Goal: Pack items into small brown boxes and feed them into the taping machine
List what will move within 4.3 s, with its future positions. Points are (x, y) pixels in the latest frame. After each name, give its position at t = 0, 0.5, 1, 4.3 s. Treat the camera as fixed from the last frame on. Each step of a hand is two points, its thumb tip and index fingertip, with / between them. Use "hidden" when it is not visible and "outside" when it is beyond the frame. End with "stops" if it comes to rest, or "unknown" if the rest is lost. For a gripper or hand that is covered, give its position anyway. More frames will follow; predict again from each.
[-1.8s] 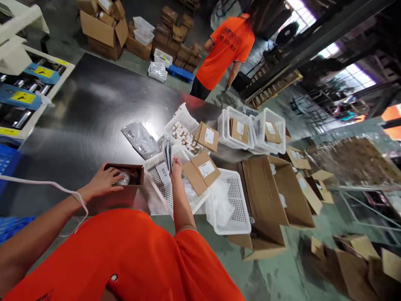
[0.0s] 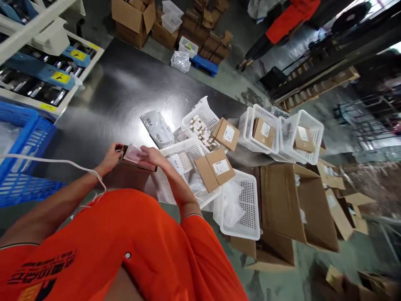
flat white printed packet: (134, 155) (131, 161) (142, 163) hidden
left hand: (123, 151)/(122, 147) (130, 155)/(127, 152) (135, 167)/(135, 162) unknown
right hand: (139, 159)/(142, 154) (134, 162)/(130, 163) (148, 161)/(152, 163) (194, 163)/(208, 159)

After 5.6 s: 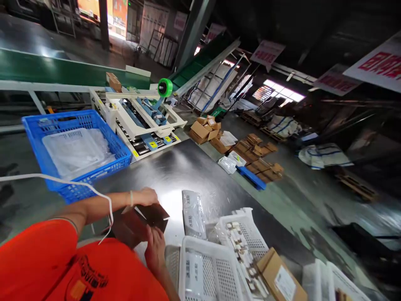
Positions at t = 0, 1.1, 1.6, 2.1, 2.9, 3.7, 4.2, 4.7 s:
small brown cardboard box: (144, 222) (135, 212) (136, 193) (155, 218) (153, 227) (158, 227) stops
flat white printed packet: (194, 273) (194, 273) (194, 273) (194, 273) (194, 273) (191, 262) (168, 212) (160, 222)
bubble-wrapped item: hidden outside outside outside (173, 220) (164, 222) (164, 222) hidden
left hand: (156, 204)/(151, 206) (135, 205)/(133, 205) (140, 191)/(136, 177) (146, 214)/(158, 200) (159, 222)/(163, 206) (157, 227)/(163, 208) unknown
right hand: (151, 239)/(146, 222) (145, 203)/(141, 203) (136, 209)/(144, 192) (162, 233)/(164, 233) (165, 229)/(181, 214) (184, 267)/(194, 270) (175, 223)/(175, 219) unknown

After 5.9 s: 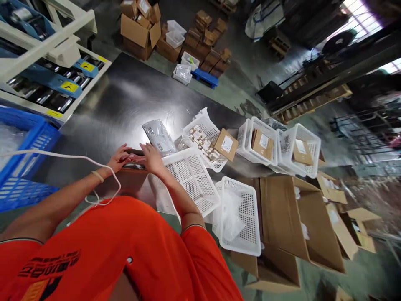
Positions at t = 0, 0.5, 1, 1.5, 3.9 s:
small brown cardboard box: (133, 167) (133, 168) (138, 168) (138, 166) outside
left hand: (131, 159)/(129, 160) (132, 161)/(127, 149) (130, 160)/(130, 157) (132, 163)/(132, 156) (91, 138)/(83, 131)
right hand: (141, 159)/(140, 150) (134, 160)/(136, 160) unknown

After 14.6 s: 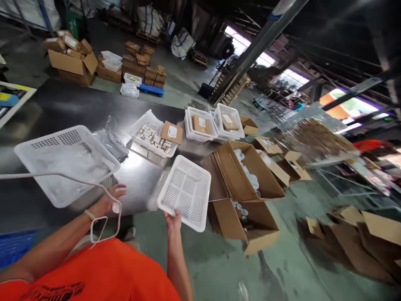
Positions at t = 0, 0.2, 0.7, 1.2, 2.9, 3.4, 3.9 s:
white perforated plastic basket: hidden (190, 197) (194, 200) (185, 173) stops
white basket with clear plastic bags: (66, 163) (71, 164) (67, 151) (72, 149) (24, 142) (67, 160) (77, 159)
bunch of clear plastic bags: hidden hidden hidden hidden outside (36, 135) (80, 152)
left hand: (126, 190)/(124, 189) (114, 188)/(114, 180) (112, 157)/(109, 156) (62, 180)/(66, 172) outside (43, 145)/(50, 138) (65, 151)/(60, 138)

